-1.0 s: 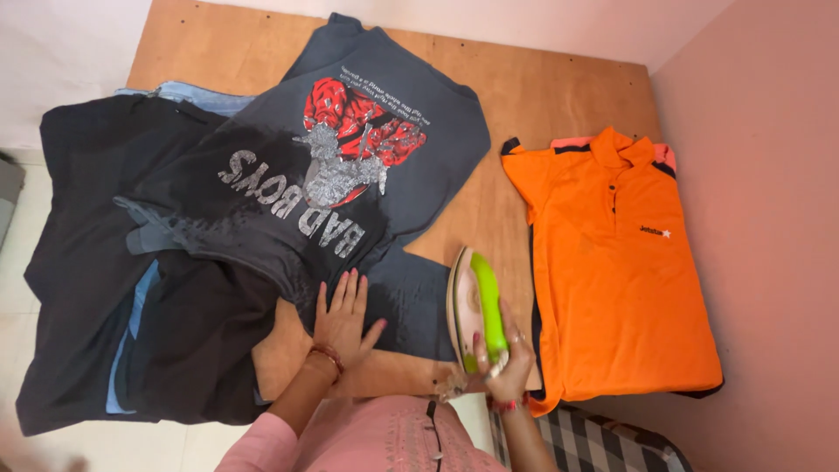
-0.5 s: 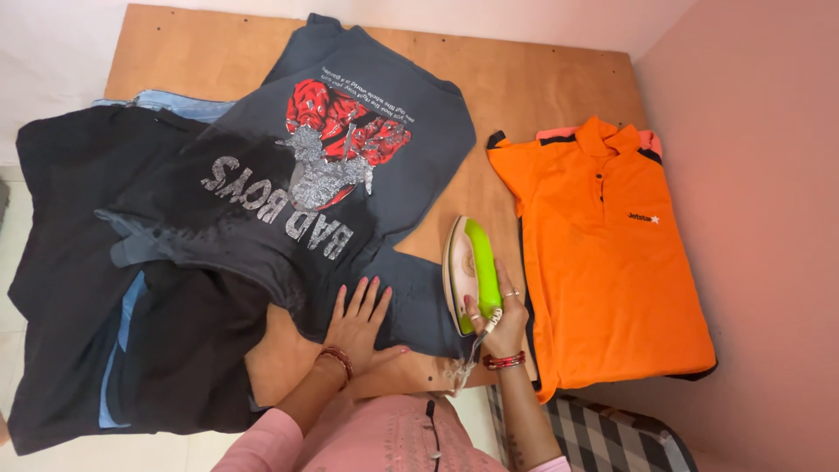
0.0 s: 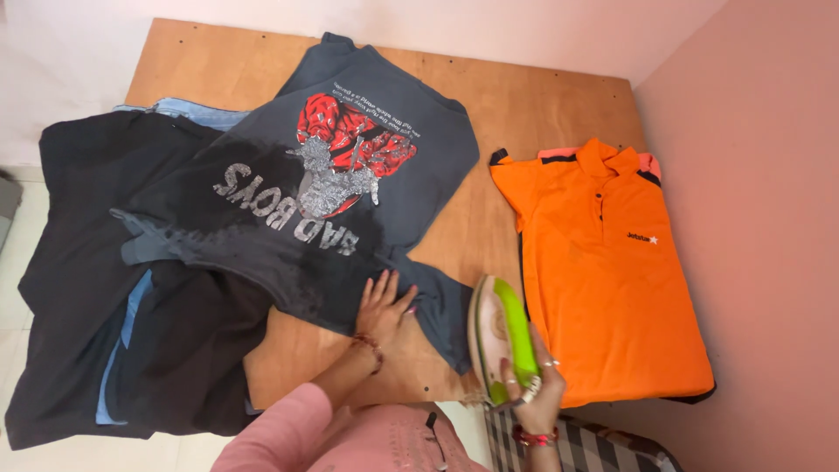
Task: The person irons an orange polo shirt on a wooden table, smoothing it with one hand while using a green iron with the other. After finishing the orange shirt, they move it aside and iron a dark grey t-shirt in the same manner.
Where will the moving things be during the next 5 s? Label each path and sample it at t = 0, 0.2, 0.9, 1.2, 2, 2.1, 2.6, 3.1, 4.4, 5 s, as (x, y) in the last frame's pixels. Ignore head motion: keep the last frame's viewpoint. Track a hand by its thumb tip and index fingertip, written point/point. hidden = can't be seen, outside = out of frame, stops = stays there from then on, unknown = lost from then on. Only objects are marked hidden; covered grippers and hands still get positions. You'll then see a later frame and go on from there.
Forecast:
green and white iron: (502, 340) (537, 330) (441, 284) (405, 281) (454, 299) (455, 286) (513, 314) (444, 325) (439, 264) (510, 315)
dark grey printed t-shirt: (321, 194) (364, 204) (374, 219) (374, 219) (374, 219) (374, 219) (384, 213) (389, 219) (389, 219) (397, 221)
left hand: (413, 311)/(415, 289) (483, 324)/(493, 306) (401, 383)/(391, 330) (389, 370)/(384, 333) (391, 371)/(385, 341) (395, 368)/(388, 333) (441, 303)/(437, 292) (388, 348)/(379, 317) (381, 359)/(362, 359) (355, 310)/(363, 301)
right hand: (508, 359)/(535, 326) (540, 360)/(580, 330) (444, 299)/(467, 266) (411, 296)/(426, 256) (460, 317)/(478, 280) (460, 306)/(483, 273) (523, 328)/(553, 302) (453, 341)/(474, 304) (444, 276)/(461, 240) (528, 328)/(551, 303)

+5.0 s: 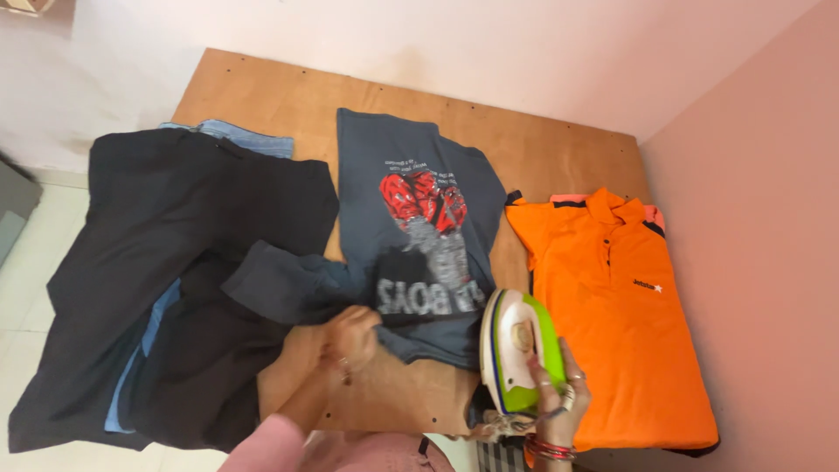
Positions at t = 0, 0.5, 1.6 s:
green and white iron: (520, 350) (534, 345) (452, 296)
dark grey printed t-shirt: (417, 246) (395, 264) (396, 283)
left hand: (367, 329)/(375, 322) (412, 364)/(412, 320) (361, 327)/(346, 295)
right hand: (538, 365)/(562, 342) (543, 359)/(573, 337) (457, 316)/(478, 282)

